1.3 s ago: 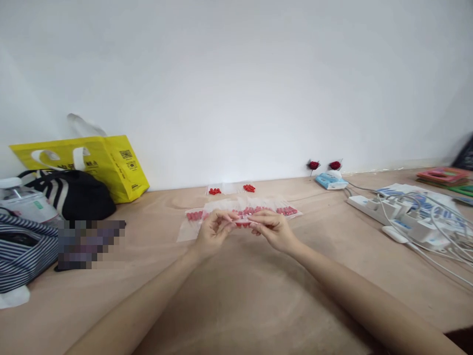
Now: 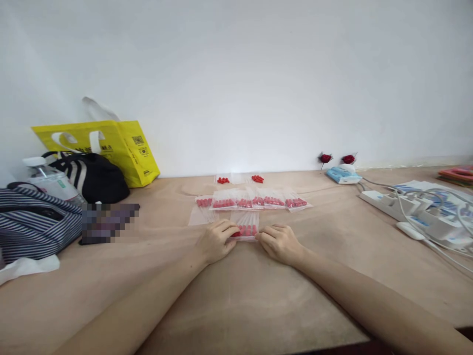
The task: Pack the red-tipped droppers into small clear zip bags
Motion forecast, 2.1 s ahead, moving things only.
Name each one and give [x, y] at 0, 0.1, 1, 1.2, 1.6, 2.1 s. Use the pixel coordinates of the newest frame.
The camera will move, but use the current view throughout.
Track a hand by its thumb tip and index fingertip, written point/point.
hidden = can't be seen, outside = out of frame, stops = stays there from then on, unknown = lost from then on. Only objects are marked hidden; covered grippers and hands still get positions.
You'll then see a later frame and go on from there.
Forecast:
right hand: [261, 238]/[259, 241] [261, 235]/[263, 239] [265, 234]/[267, 237] [256, 236]/[254, 236] [244, 239]/[243, 237] [245, 237]/[244, 236]

